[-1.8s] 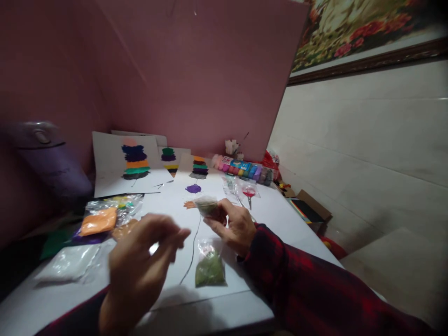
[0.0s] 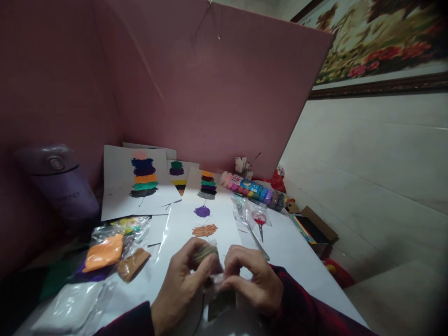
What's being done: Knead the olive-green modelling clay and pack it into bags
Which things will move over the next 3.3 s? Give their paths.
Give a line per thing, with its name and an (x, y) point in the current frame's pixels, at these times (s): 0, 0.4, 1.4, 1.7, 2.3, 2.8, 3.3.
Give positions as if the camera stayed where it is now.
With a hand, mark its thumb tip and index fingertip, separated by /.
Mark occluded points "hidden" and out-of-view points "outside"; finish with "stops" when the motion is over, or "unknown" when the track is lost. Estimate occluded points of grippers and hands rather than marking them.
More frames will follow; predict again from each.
small bag of olive-green clay: (206, 254) (217, 263) hidden hidden hidden hidden hidden
clear bag of olive-green clay: (222, 302) (227, 290) (253, 203) (243, 198) stops
left hand: (215, 254)/(212, 260) (219, 258)/(225, 260) (224, 276)/(224, 250) (223, 277)/(226, 253) (222, 276)/(226, 262) (225, 286)/(218, 297) (223, 277)/(220, 289)
right hand: (218, 285)/(229, 291) (227, 264)/(235, 275) (247, 204)/(248, 197) (255, 197)/(250, 192) unknown

